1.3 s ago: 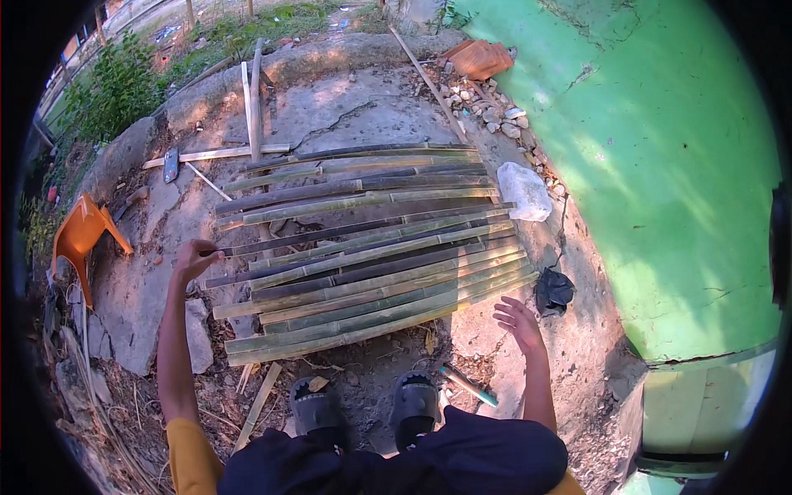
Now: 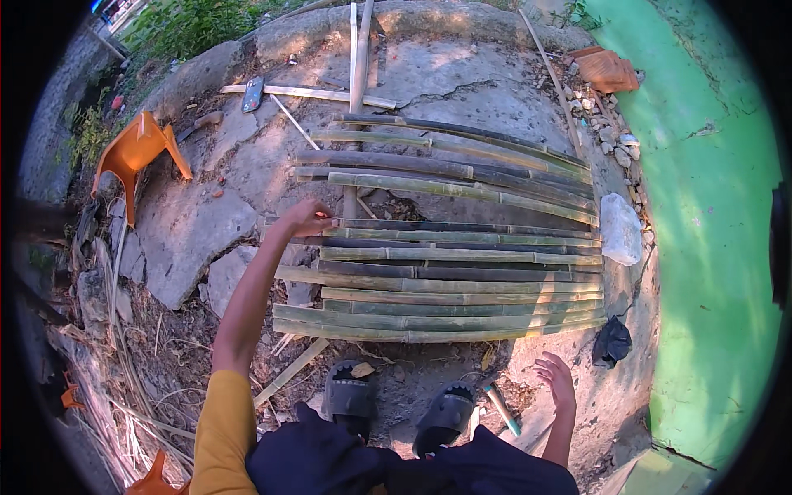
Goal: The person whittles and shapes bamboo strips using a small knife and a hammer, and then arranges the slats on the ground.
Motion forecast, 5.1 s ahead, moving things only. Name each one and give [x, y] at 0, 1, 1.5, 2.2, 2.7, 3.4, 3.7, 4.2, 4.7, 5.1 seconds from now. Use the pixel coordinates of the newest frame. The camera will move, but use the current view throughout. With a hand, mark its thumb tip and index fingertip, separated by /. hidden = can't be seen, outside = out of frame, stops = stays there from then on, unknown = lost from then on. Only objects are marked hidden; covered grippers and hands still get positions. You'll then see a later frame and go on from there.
long dark bamboo slat: [436, 245] [425, 241] [430, 230] stops
left hand: [336, 219]/[330, 216] [344, 260]/[335, 228] [339, 238]/[327, 209] [339, 257]/[326, 245] [342, 258]/[327, 236] [352, 251]/[323, 238] [356, 251]/[325, 239] [357, 253]/[328, 238] [341, 269]/[322, 249] [347, 266]/[323, 240]
right hand: [549, 359]/[544, 351] [541, 362]/[536, 353] [540, 364]/[535, 355] [534, 362]/[530, 355] [533, 364]/[529, 357] [531, 363]/[526, 356] [528, 363]/[524, 354] [528, 364]/[525, 355] [527, 362]/[524, 354] [522, 366]/[520, 356]

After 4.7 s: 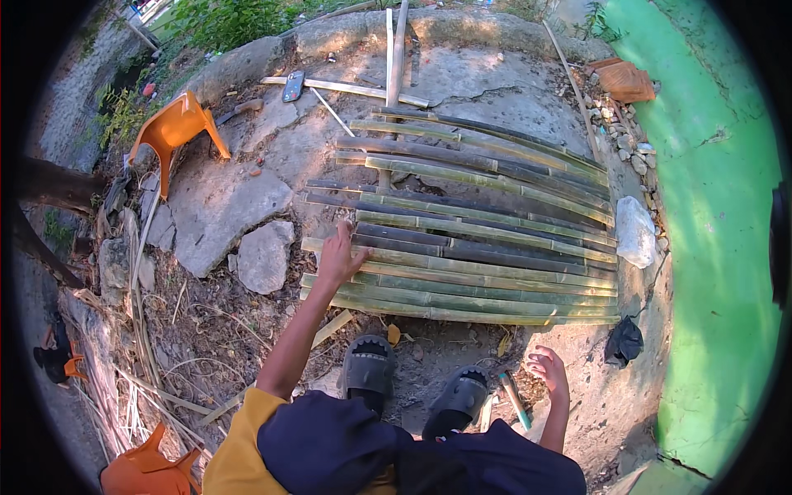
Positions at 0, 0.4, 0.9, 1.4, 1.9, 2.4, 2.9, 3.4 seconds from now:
wide pale bamboo slat: [457, 266] [457, 266] [453, 268] [438, 267] [435, 269] [454, 266] [458, 265] [441, 267]
hammer with teal handle: [515, 401] [515, 401] [515, 401] [515, 401] [514, 398] [514, 396] [513, 393] [542, 389]
left hand: [368, 248]/[351, 228] [374, 245]/[352, 220] [367, 261]/[356, 224] [366, 253]/[352, 223] [364, 251]/[350, 235] [359, 245]/[352, 244] [353, 241]/[346, 240] [363, 244]/[351, 237]
right hand: [540, 352]/[537, 345] [535, 356]/[533, 348] [511, 362]/[505, 347] [413, 274]/[410, 260] [410, 265]/[405, 259] [421, 270]/[418, 261] [510, 392]/[517, 376] [523, 382]/[530, 372]

